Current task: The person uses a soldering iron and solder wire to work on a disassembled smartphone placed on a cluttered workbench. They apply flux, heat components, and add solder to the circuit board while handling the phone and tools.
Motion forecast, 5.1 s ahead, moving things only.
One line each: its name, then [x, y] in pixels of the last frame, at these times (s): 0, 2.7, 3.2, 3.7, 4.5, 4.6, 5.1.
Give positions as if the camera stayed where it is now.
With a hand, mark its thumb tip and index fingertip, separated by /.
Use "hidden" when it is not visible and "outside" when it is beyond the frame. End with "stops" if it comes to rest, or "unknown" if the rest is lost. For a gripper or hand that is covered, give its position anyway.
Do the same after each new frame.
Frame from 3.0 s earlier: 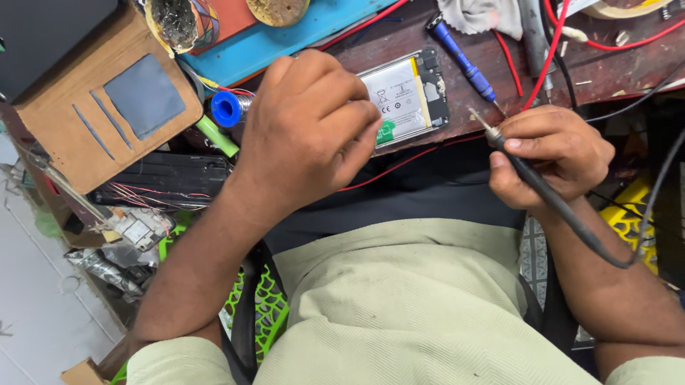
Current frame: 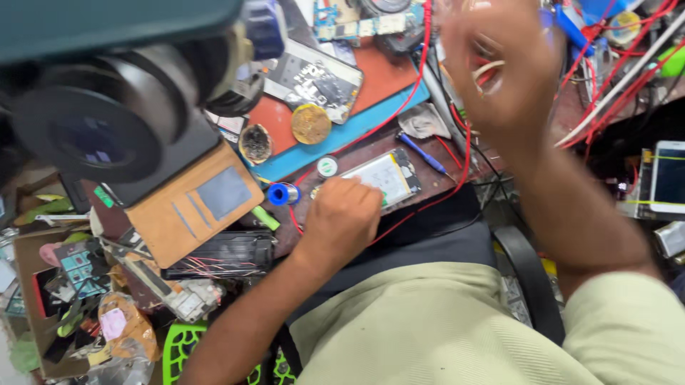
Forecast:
blue-handled wire cutters: [573, 32] hidden hidden [568, 139] [408, 228] stops
left hand: [378, 204]/[372, 209] [388, 209]/[382, 208] [389, 212]/[381, 210] [389, 205]/[381, 204] [387, 203]/[384, 198] [389, 205]/[387, 198] [390, 206]/[389, 200]

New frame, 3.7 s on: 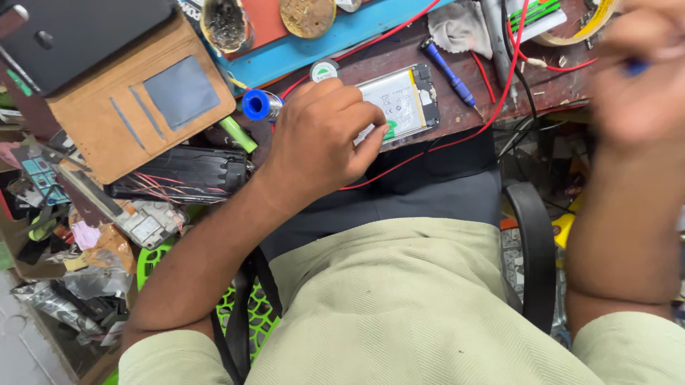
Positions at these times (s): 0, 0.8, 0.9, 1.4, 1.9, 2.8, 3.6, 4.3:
blue-handled wire cutters: [636, 66] [401, 161] [401, 162] [402, 161] [400, 163] stops
left hand: [383, 129]/[373, 126] [381, 128]/[377, 120] [383, 131]/[381, 121] [384, 131]/[384, 124] [384, 137]/[384, 125] [384, 135]/[382, 128] [387, 139]/[383, 131] [388, 140]/[384, 134]
right hand: outside [421, 158]/[390, 143] [419, 160]/[390, 144] [418, 162]/[388, 149] [412, 167]/[385, 152] stops

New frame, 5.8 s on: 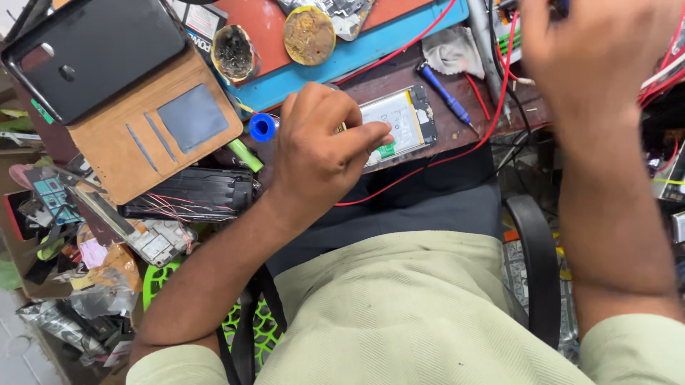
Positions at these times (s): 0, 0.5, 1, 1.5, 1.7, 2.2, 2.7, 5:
blue-handled wire cutters: [561, 7] outside stops
round yellow flux tin: [309, 35] [309, 35] [309, 35] [311, 36] [375, 54] [412, 107] [412, 115] outside
left hand: [386, 141]/[385, 133] [386, 143]/[386, 138] [382, 130]/[380, 122] [321, 85]/[315, 86] [345, 97]/[335, 94] [379, 131]/[371, 124] [377, 132]/[369, 126] [416, 145]/[421, 137]
right hand: [521, 27]/[535, 21] [407, 140]/[408, 127] [406, 114]/[414, 106] [330, 70]/[322, 3] [370, 83]/[385, 23] [409, 123]/[432, 76] [408, 125]/[428, 82] [628, 14]/outside

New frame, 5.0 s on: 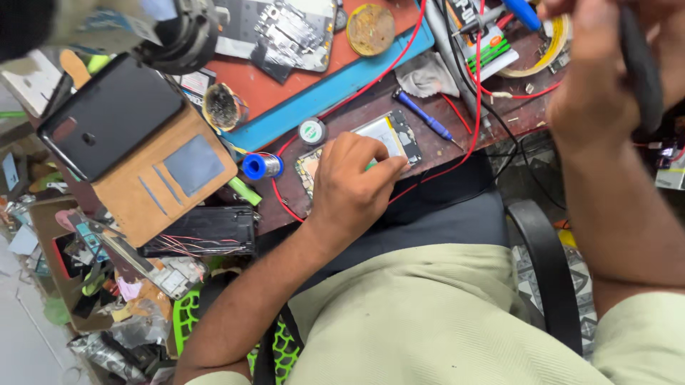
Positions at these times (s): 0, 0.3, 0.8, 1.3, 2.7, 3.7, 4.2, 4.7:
black soldering iron: [639, 66] [554, 97] [534, 99] [498, 92] [529, 127] [518, 136] stops
left hand: [400, 170]/[402, 164] [410, 150]/[413, 139] [424, 138]/[417, 125] [430, 134]/[428, 123] [421, 132]/[418, 127] stops
right hand: [581, 32]/[584, 4] [584, 119]/[577, 90] [525, 102]/[534, 92] [461, 149]/[501, 110] [502, 123]/[531, 113] [485, 133]/[527, 116] stops

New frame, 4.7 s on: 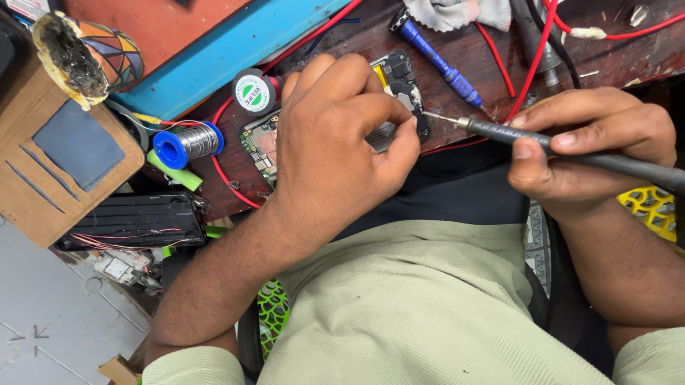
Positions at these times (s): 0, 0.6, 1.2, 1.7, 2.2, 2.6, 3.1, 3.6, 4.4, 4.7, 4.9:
right hand: [508, 126]/[581, 114] [510, 116]/[593, 103] [508, 121]/[595, 87] [501, 129]/[556, 96] [506, 124]/[582, 87] [507, 119]/[597, 81] [502, 120]/[592, 85] [503, 121]/[598, 85] [510, 118]/[602, 81] stops

